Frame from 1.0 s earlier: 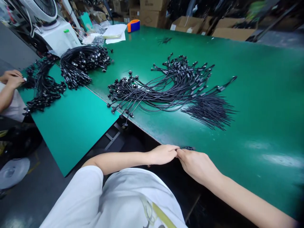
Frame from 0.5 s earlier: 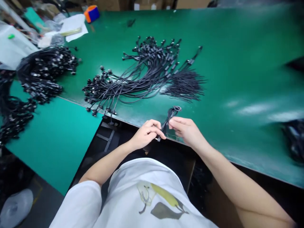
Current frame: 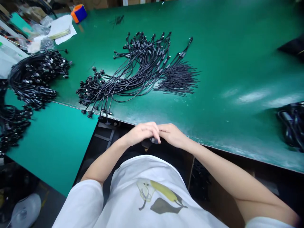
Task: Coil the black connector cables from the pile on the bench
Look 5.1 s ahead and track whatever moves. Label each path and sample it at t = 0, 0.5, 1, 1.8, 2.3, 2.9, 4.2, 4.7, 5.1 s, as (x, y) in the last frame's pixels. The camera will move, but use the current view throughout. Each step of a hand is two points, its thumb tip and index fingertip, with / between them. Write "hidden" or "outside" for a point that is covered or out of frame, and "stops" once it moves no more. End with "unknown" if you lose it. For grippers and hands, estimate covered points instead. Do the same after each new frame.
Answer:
black connector cable: (154, 139) (159, 126) (160, 121) outside hidden hidden hidden hidden hidden
black connector cable: hidden hidden hidden hidden hidden hidden (93, 102) (129, 111) (124, 107)
left hand: (155, 134)/(159, 141) (159, 123)/(161, 124) (162, 118)/(159, 120) unknown
right hand: (155, 131)/(161, 137) (160, 126)/(164, 134) (163, 125)/(161, 127) outside unknown

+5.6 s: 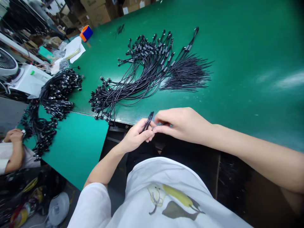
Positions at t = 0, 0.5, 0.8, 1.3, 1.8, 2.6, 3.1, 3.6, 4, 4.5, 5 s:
black connector cable: (149, 121) (157, 121) (157, 114) (163, 120) (167, 127) (174, 123) (172, 124) (185, 128) (182, 127) (176, 124) (164, 113)
left hand: (152, 128)/(154, 128) (155, 127)/(155, 136) (149, 121)/(149, 131) (158, 125)/(161, 124) (156, 126)/(171, 136) (168, 121)/(175, 138) (168, 120)/(178, 133) (187, 128)/(181, 142) (182, 127)/(183, 138) (175, 125)/(172, 133) (166, 114)/(167, 121)
right hand: (154, 126)/(158, 124) (164, 108)/(162, 105) (160, 114)/(157, 123) (172, 104)/(163, 111) (178, 101)/(158, 112) (189, 99)/(166, 110) (187, 95)/(170, 113) (204, 92)/(185, 112) (199, 89)/(184, 112) (188, 100)/(188, 106) (213, 82)/(216, 84)

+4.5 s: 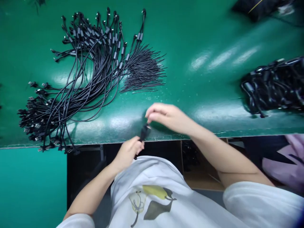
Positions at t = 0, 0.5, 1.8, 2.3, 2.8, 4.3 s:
black connector cable: (143, 136) (128, 129) hidden (116, 120) (120, 147) (134, 129)
left hand: (142, 139)/(141, 147) (129, 131)/(133, 136) (132, 140)/(132, 142) (121, 128)/(118, 128) (116, 143)/(121, 144) (140, 137)/(131, 135)
right hand: (148, 110)/(150, 114) (167, 81)/(169, 83) (136, 143)/(137, 139) unknown

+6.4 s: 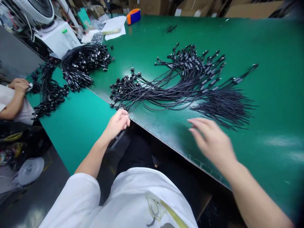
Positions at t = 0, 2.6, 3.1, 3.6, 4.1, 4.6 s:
black connector cable: (131, 105) (248, 125) (276, 155) (157, 80) (182, 139) (159, 119)
left hand: (128, 117)/(129, 117) (115, 127)/(118, 134) (126, 127)/(128, 134) (117, 114)/(123, 115) (163, 143)/(166, 150) (138, 116)/(144, 114)

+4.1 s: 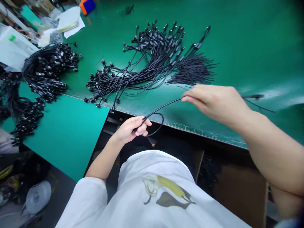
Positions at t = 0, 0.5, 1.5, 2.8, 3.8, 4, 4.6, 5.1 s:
black connector cable: (159, 110) (137, 101) (156, 114) (163, 136) (176, 130) (183, 132) (176, 117) (182, 120)
black twist tie: hidden hidden (269, 119) (269, 119) (269, 119) (269, 119) (277, 120) (175, 117)
left hand: (143, 119)/(149, 125) (117, 104)/(121, 100) (153, 115)/(155, 120) (166, 150)/(164, 143) (176, 131)/(180, 139) (183, 131)/(182, 139) (182, 122)/(177, 128) (188, 124)/(188, 122)
right hand: (182, 99)/(183, 98) (201, 100)/(195, 96) (163, 111)/(161, 111) (168, 119)/(164, 128) (184, 102)/(175, 111) (187, 104)/(179, 112) (282, 123)/(290, 127) (188, 128)/(185, 128)

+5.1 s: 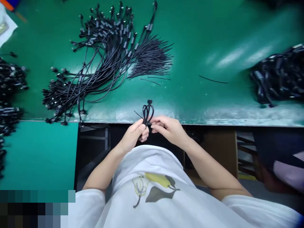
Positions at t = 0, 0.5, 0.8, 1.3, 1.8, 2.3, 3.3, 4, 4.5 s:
black connector cable: (146, 118) (142, 112) (141, 114) (136, 114) (132, 124) (126, 133) (131, 119) (135, 126) (139, 117)
left hand: (148, 124)/(153, 119) (136, 124)/(139, 125) (135, 125)/(136, 130) (137, 128)/(141, 121) (127, 124)/(132, 126) (116, 116)/(128, 125) (131, 123)/(138, 117) (136, 134)/(138, 125) (132, 119)/(134, 111)
right hand: (153, 126)/(152, 125) (138, 131)/(132, 131) (135, 129)/(134, 127) (136, 123)/(140, 125) (129, 116)/(135, 121) (133, 131)/(137, 135) (134, 120)/(136, 124) (140, 126)/(147, 123) (151, 114)/(146, 114)

